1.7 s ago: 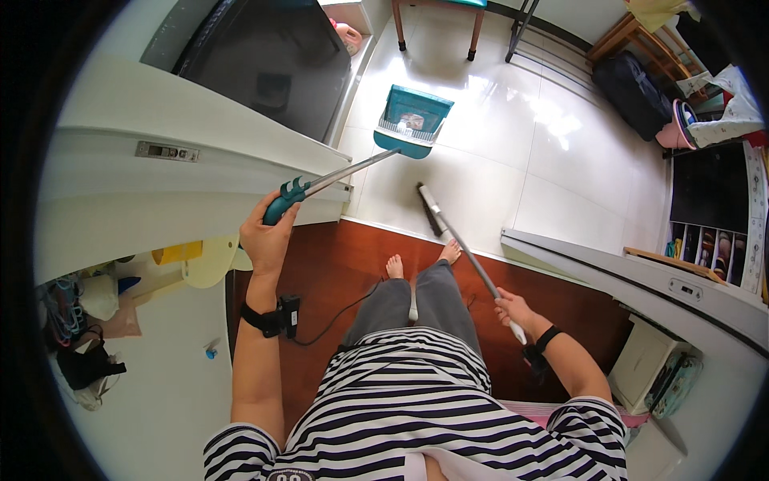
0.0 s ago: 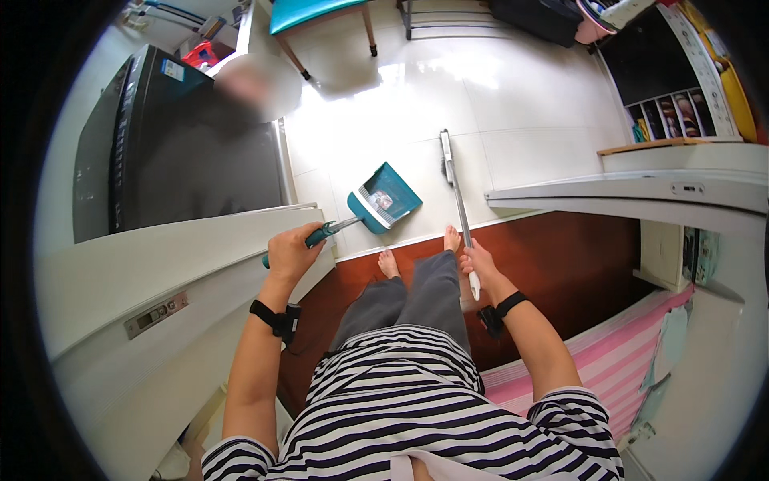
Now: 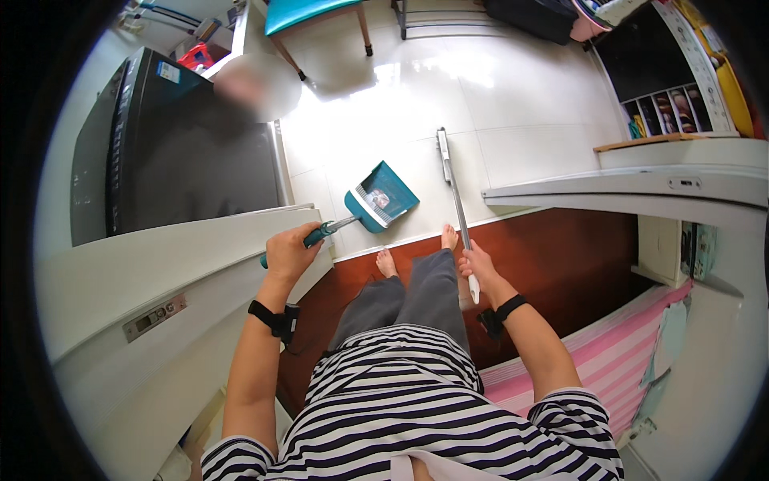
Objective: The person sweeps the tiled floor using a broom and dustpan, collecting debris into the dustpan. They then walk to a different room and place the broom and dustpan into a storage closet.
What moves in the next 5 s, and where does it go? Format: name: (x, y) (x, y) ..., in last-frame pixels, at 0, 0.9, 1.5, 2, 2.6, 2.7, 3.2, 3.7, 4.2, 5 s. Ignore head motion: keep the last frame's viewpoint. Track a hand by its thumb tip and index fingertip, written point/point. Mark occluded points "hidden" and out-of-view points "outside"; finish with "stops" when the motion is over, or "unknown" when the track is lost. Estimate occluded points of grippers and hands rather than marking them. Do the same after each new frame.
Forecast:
teal long-handled dustpan: (380, 200) (377, 198) (382, 199) (382, 206) (366, 224) (369, 224) (382, 218) (396, 216) (405, 243) (409, 317)
broom with metal pole and white grip: (459, 210) (461, 232) (461, 249) (483, 236) (463, 264) (472, 260) (496, 198) (459, 215) (492, 262) (499, 263)
left hand: (320, 239)/(318, 224) (321, 232)/(319, 219) (328, 228)/(325, 216) (317, 251)/(313, 238) (314, 247)/(310, 235) (314, 250)/(309, 238) (320, 269)/(314, 257) (340, 262)/(332, 249) (344, 310)/(327, 299) (377, 408)/(361, 408)
right hand: (463, 252)/(467, 237) (475, 279)/(481, 261) (489, 287)/(484, 270) (505, 286)/(505, 263) (511, 312)/(503, 289) (510, 311)/(505, 287) (504, 236)/(508, 218) (482, 249)/(475, 231) (538, 292)/(524, 272) (535, 303)/(529, 278)

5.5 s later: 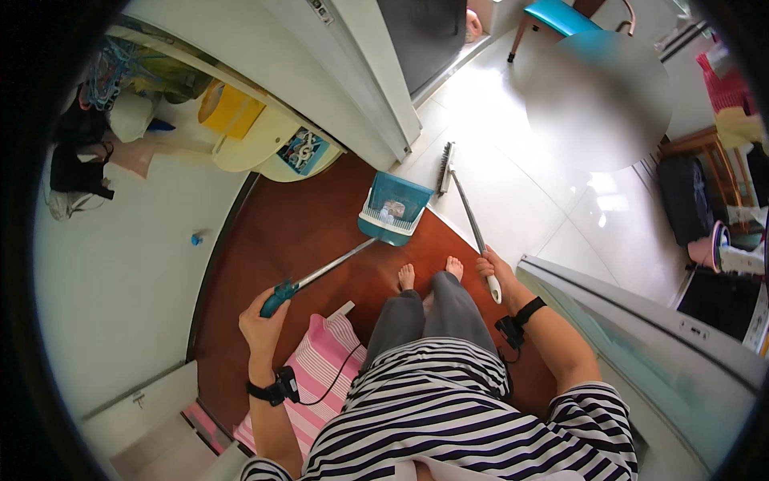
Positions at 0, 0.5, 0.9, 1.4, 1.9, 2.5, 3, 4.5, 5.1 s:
teal long-handled dustpan: (392, 212) (362, 233) (343, 243) (324, 252) (334, 247) (352, 245) (352, 252) (384, 242) (397, 230)
broom with metal pole and white grip: (472, 222) (458, 223) (436, 208) (456, 194) (479, 205) (507, 218) (475, 263) (495, 259) (505, 276)
left hand: (284, 301)/(273, 287) (293, 348)/(279, 340) (284, 356)/(271, 349) (284, 362)/(271, 356) (289, 356)/(275, 349) (292, 343)/(278, 334) (283, 347)/(271, 338) (289, 332)/(276, 320) (294, 317)/(282, 304)
right hand: (483, 252)/(480, 243) (481, 259)/(480, 239) (461, 232)/(456, 226) (494, 211)/(486, 204) (528, 213)/(512, 206) (528, 251)/(526, 239) (511, 284)/(513, 290) (516, 293)/(513, 283) (532, 318)/(530, 305)

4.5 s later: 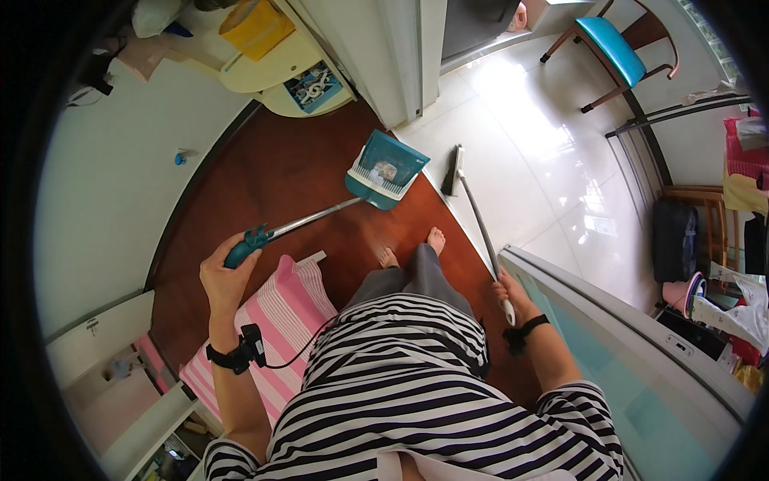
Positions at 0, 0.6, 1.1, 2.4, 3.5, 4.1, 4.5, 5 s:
teal long-handled dustpan: (384, 173) (402, 164) (411, 160) (418, 133) (421, 118) (473, 107) (497, 105) (515, 104)
broom with metal pole and white grip: (484, 234) (491, 255) (498, 272) (496, 194) (490, 183) (550, 181) (526, 133) (558, 163)
left hand: (254, 250)/(243, 233) (264, 233)/(255, 215) (268, 224)/(258, 206) (279, 173)/(274, 152) (284, 147)/(284, 127) (340, 117)/(339, 97) (375, 109)/(375, 89) (423, 95)/(429, 78)
right hand: (499, 274)/(496, 264) (510, 304)/(509, 291) (519, 313)/(519, 299) (491, 202)/(494, 211) (505, 215)/(500, 211) (556, 218)/(555, 215) (526, 153)/(526, 156) (565, 185)/(563, 189)

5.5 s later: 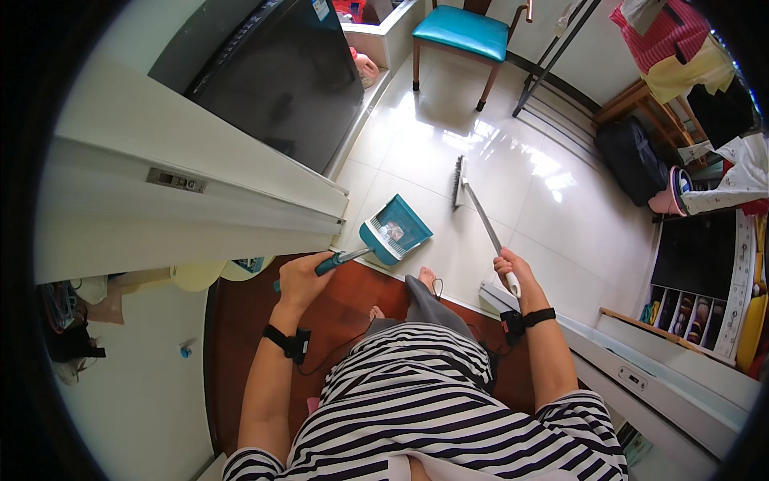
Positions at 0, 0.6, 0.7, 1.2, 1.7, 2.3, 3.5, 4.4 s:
teal long-handled dustpan: (393, 232) (414, 213) (414, 210) (410, 213) (403, 226) (369, 245) (357, 234) (324, 282)
broom with metal pole and white grip: (485, 224) (511, 184) (505, 182) (466, 252) (468, 269) (453, 278) (504, 197) (438, 300)
left hand: (332, 267)/(331, 253) (351, 259)/(350, 245) (353, 258)/(353, 244) (359, 242)/(359, 228) (341, 251)/(340, 238) (316, 256)/(315, 241) (303, 274)/(297, 260) (305, 296)/(298, 284)
right hand: (501, 251)/(497, 251) (505, 205)/(512, 198) (500, 202)/(506, 195) (473, 289)/(477, 276) (478, 318)/(482, 302) (458, 316)/(461, 301) (495, 214)/(498, 212) (485, 341)/(478, 321)

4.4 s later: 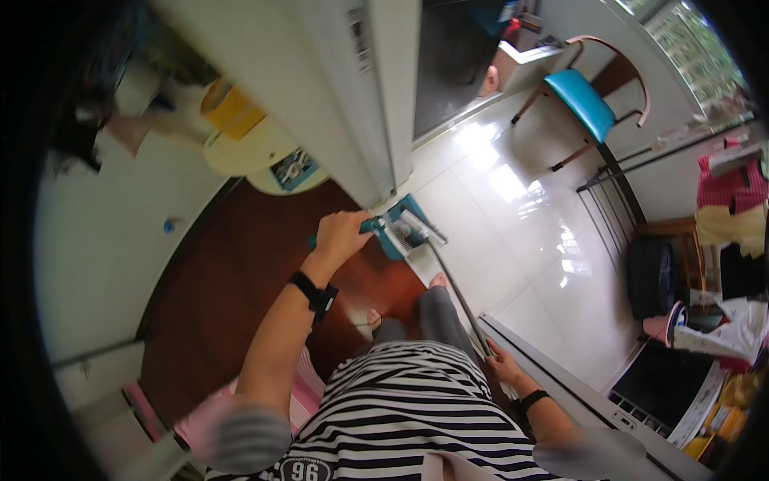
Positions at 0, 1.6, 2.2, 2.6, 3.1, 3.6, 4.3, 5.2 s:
teal long-handled dustpan: (398, 230) (257, 305) (199, 290) (165, 300) (138, 330) (115, 361) (108, 388) (102, 402)
broom with metal pole and white grip: (463, 305) (389, 316) (229, 259) (171, 266) (127, 298) (96, 336) (93, 383) (99, 408)
left hand: (370, 232)/(371, 217) (243, 341)/(236, 332) (203, 343)/(194, 336) (178, 343)/(171, 339) (152, 354)/(147, 353) (126, 377)/(123, 378) (115, 399)/(114, 402) (105, 410)/(104, 415)
right hand: (486, 360)/(486, 341) (429, 359)/(431, 329) (243, 260)/(246, 252) (171, 257)/(180, 255) (125, 288)/(128, 289) (87, 326)/(93, 326) (89, 381)/(90, 381) (99, 413)/(100, 413)

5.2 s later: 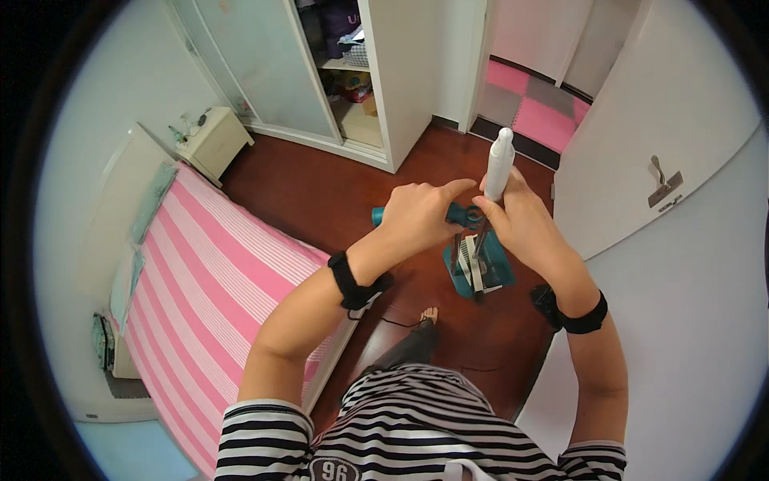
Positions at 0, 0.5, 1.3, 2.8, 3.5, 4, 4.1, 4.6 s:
teal long-handled dustpan: (477, 262) (511, 149) (541, 67) (545, 46) (524, 40) (528, 37) (535, 37) (547, 27)
broom with metal pole and white grip: (485, 222) (507, 117) (514, 46) (515, 19) (532, 21) (536, 22) (543, 24) (549, 13)
left hand: (460, 225)/(468, 184) (485, 118)/(493, 91) (511, 48)/(505, 35) (517, 17)/(511, 12) outside outside outside (530, 3)/outside
right hand: (479, 198)/(489, 183) (503, 111)/(501, 89) (496, 58)/(522, 38) (507, 24)/(524, 16) (523, 20)/(530, 17) (530, 17)/(538, 15) (537, 15)/(546, 14) (542, 5)/(548, 5)

